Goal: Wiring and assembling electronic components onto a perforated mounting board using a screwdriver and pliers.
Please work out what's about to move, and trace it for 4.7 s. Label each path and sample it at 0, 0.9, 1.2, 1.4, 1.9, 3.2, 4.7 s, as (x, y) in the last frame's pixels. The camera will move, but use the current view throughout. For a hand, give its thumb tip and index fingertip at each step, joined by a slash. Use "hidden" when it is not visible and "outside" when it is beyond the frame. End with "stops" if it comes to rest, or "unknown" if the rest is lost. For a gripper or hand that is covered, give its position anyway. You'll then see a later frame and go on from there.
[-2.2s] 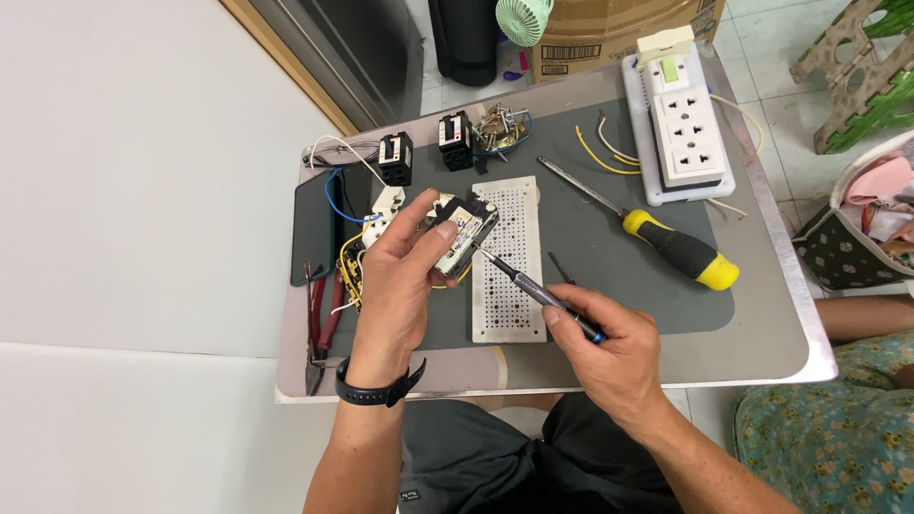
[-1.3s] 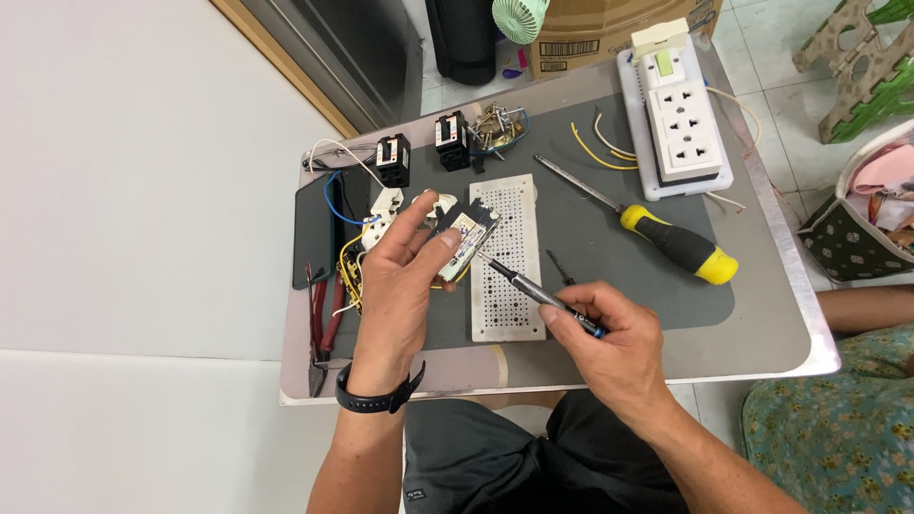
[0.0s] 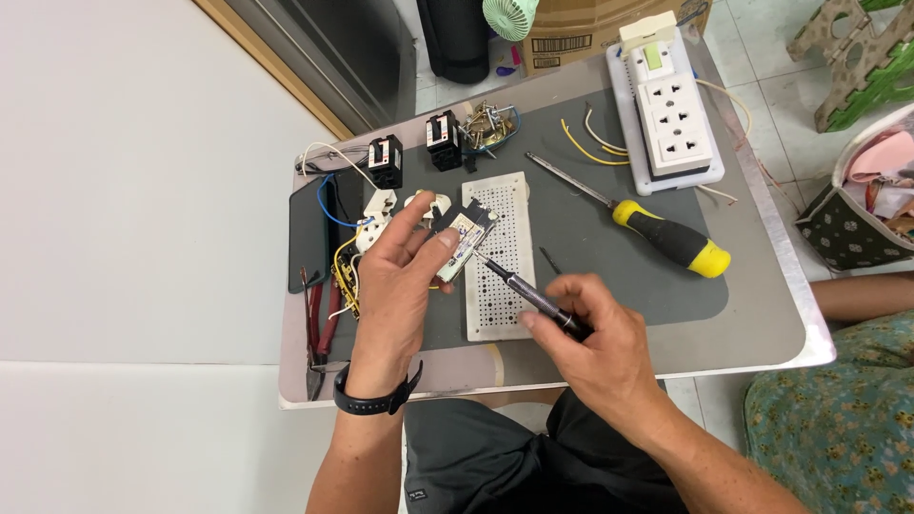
black circuit breaker with white side label: (464, 240) (472, 243) (474, 240) (474, 242) (474, 244) (471, 234) (481, 225)
precision screwdriver with blue cap: (536, 297) (535, 299) (538, 300) (539, 301) (537, 304) (535, 299) (578, 270)
left hand: (453, 238)/(428, 195) (464, 243)/(442, 199) (485, 266)/(446, 194) (484, 275)/(442, 191) (481, 277)/(442, 195) (483, 259)/(448, 191) (496, 249)/(463, 187)
right hand: (529, 316)/(549, 295) (526, 318)/(542, 286) (539, 308)/(536, 286) (539, 308)/(537, 308) (526, 316)/(537, 290) (515, 310)/(529, 280) (569, 274)/(573, 259)

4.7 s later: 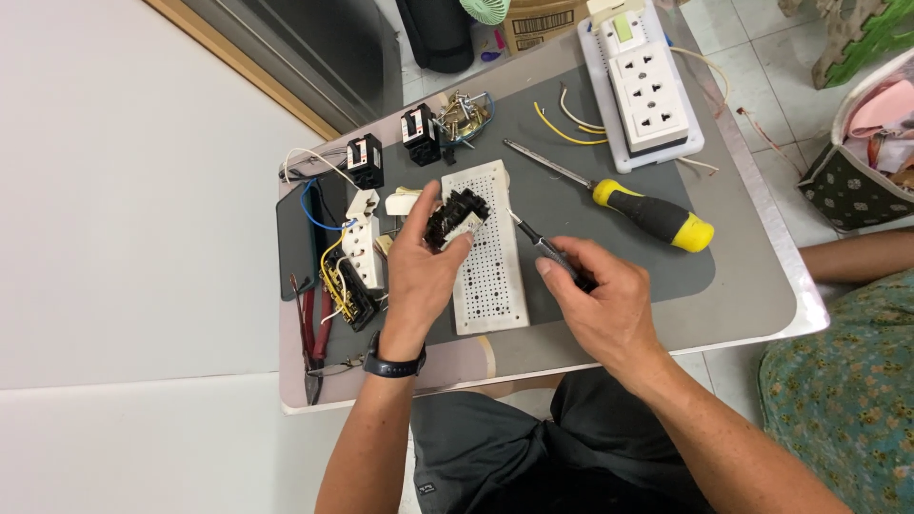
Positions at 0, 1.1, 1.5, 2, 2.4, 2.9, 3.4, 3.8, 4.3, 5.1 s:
black circuit breaker with white side label: (456, 218) (445, 216) (444, 215) (444, 223) (436, 232) (435, 234) (434, 234) (436, 233) (436, 231) (442, 210)
precision screwdriver with blue cap: (556, 256) (512, 261) (514, 261) (511, 266) (504, 275) (502, 276) (504, 277) (505, 277) (504, 277) (511, 267)
left hand: (472, 242)/(435, 181) (431, 213)/(443, 214) (442, 219)/(432, 199) (444, 235)/(424, 207) (437, 244)/(414, 214) (437, 246)/(414, 215) (437, 246)/(414, 217) (439, 245)/(417, 216) (438, 242)/(416, 213) (451, 226)/(419, 184)
right hand: (547, 261)/(550, 245) (502, 261)/(505, 252) (502, 269)/(518, 246) (511, 264)/(507, 270) (497, 281)/(495, 267) (495, 281)/(498, 277) (490, 283)/(499, 266) (493, 284)/(504, 280) (497, 273)/(496, 280) (507, 271)/(506, 258)

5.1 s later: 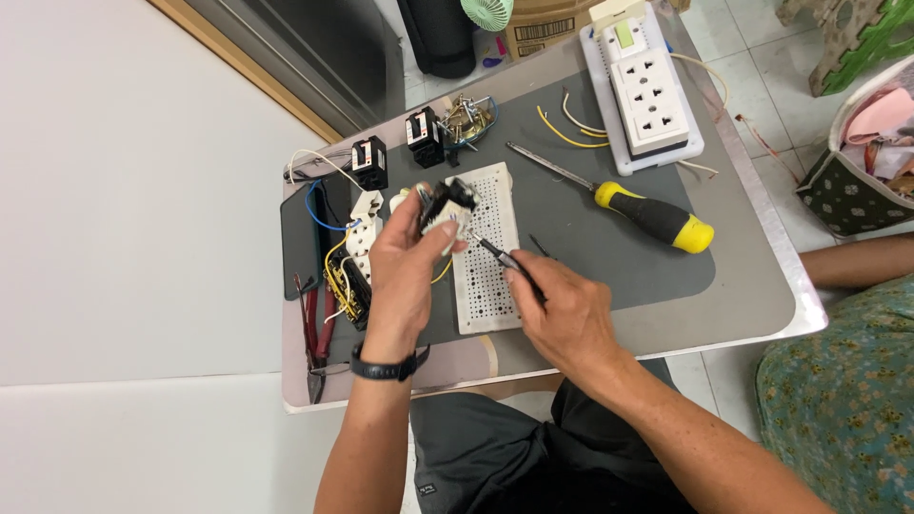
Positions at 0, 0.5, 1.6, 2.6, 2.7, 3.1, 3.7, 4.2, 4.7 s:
black circuit breaker with white side label: (447, 211) (468, 209) (462, 216) (453, 226) (450, 229) (449, 230) (462, 239) (455, 241) (451, 234)
precision screwdriver with blue cap: (516, 267) (554, 256) (522, 258) (512, 277) (512, 276) (513, 279) (519, 287) (510, 289) (514, 277)
left hand: (456, 227)/(425, 186) (481, 220)/(458, 179) (451, 209)/(446, 192) (462, 263)/(435, 187) (458, 264)/(433, 193) (458, 265)/(435, 196) (471, 272)/(442, 196) (462, 279)/(439, 209) (461, 263)/(439, 202)
right hand: (512, 271)/(510, 259) (544, 254)/(547, 238) (523, 258)/(512, 247) (516, 276)/(495, 280) (512, 276)/(500, 291) (504, 290)/(511, 287) (502, 293)/(507, 286) (508, 276)/(496, 316) (507, 284)/(517, 277)

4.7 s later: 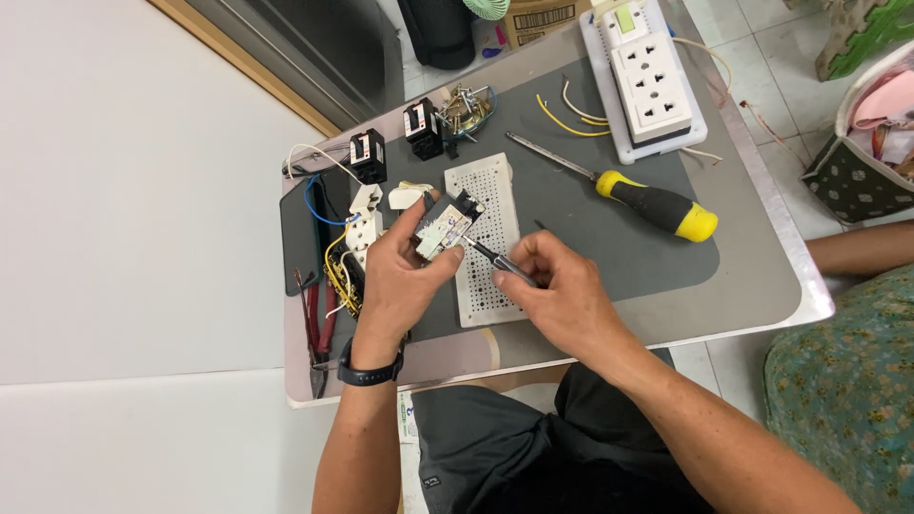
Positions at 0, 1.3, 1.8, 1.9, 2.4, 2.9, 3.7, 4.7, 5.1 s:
black circuit breaker with white side label: (447, 226) (437, 208) (444, 211) (442, 208) (445, 211) (444, 207) (452, 201) (466, 168) (462, 162)
precision screwdriver with blue cap: (511, 268) (511, 257) (515, 255) (512, 257) (516, 259) (513, 257) (522, 248) (540, 211) (558, 209)
left hand: (458, 255)/(434, 193) (445, 239)/(432, 194) (459, 231)/(426, 187) (456, 232)/(426, 187) (459, 234)/(430, 178) (447, 242)/(425, 196) (465, 222)/(436, 164) (480, 198)/(453, 133) (478, 190)/(460, 141)
right hand: (504, 275)/(514, 269) (504, 263)/(497, 244) (510, 262)/(511, 256) (502, 269)/(512, 252) (507, 262)/(503, 263) (503, 262)/(502, 244) (513, 253)/(525, 242) (527, 218)/(538, 198) (551, 210)/(555, 203)

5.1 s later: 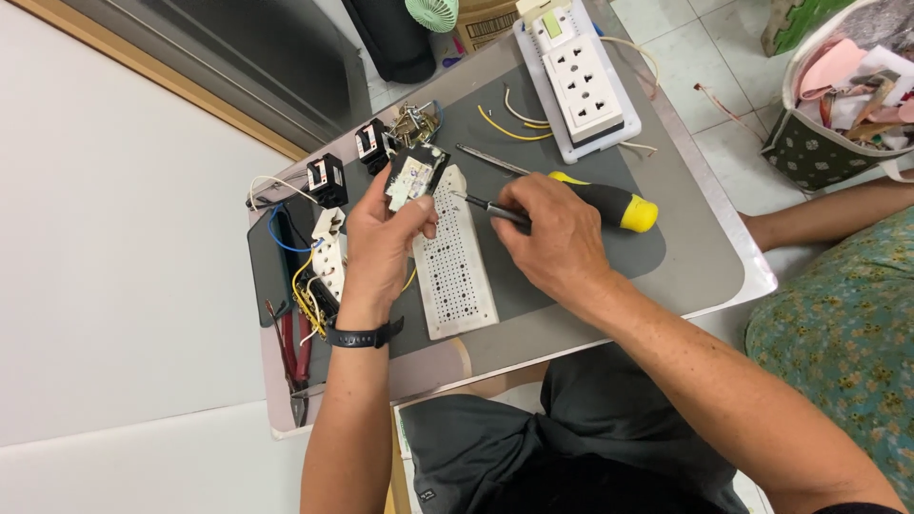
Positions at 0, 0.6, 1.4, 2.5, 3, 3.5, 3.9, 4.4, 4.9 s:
black circuit breaker with white side label: (417, 177) (415, 239) (438, 250) (438, 250) (438, 250) (449, 254) (458, 265) stops
precision screwdriver with blue cap: (507, 214) (519, 203) (526, 215) (522, 214) stops
left hand: (430, 204)/(407, 157) (433, 258)/(399, 234) (445, 170)/(431, 151) (424, 174)/(430, 178) (436, 244)/(407, 219) (424, 282)/(405, 254) (428, 289)/(408, 258) stops
right hand: (501, 216)/(503, 209) (520, 208)/(515, 179) (542, 227)/(520, 209) (538, 228)/(526, 212) (534, 231)/(522, 212) stops

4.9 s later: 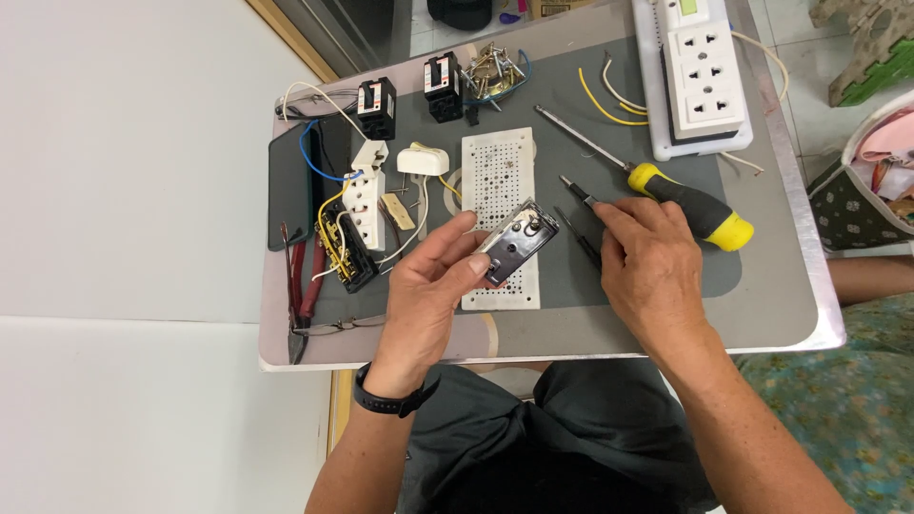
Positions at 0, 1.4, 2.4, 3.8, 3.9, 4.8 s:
black circuit breaker with white side label: (517, 241) (492, 239) (489, 248) (503, 266) (502, 263) (417, 193)
precision screwdriver with blue cap: (600, 210) (605, 212) (599, 215) (614, 229) stops
left hand: (486, 264)/(471, 217) (480, 269)/(475, 233) (495, 270)/(491, 219) (510, 300)/(510, 240) (503, 290)/(508, 239) (417, 186)/(411, 157)
right hand: (614, 226)/(597, 209) (612, 229)/(603, 206) (596, 232)/(611, 209) (521, 295)/(527, 235) (535, 281)/(544, 221) (585, 272)/(600, 271)

